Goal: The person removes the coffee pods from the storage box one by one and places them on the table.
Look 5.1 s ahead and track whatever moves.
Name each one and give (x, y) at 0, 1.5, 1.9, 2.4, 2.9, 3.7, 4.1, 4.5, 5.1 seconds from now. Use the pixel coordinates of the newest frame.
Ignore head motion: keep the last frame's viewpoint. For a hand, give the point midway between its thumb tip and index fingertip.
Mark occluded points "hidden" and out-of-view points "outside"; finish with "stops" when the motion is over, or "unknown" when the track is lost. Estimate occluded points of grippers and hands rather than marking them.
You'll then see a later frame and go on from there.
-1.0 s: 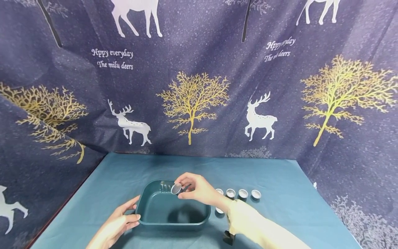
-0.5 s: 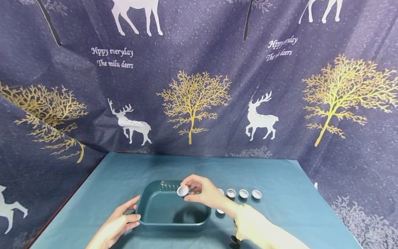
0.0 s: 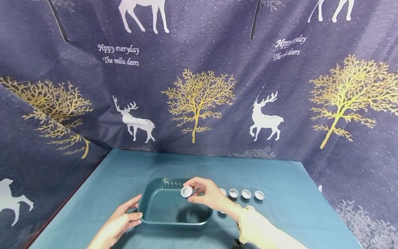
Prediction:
small white coffee pod: (187, 192) (197, 194) (208, 192) (232, 194) (254, 199) (266, 209) (265, 210) (265, 210) hidden
right hand: (184, 194) (194, 196) (207, 194) (230, 196) (252, 200) (264, 211) stops

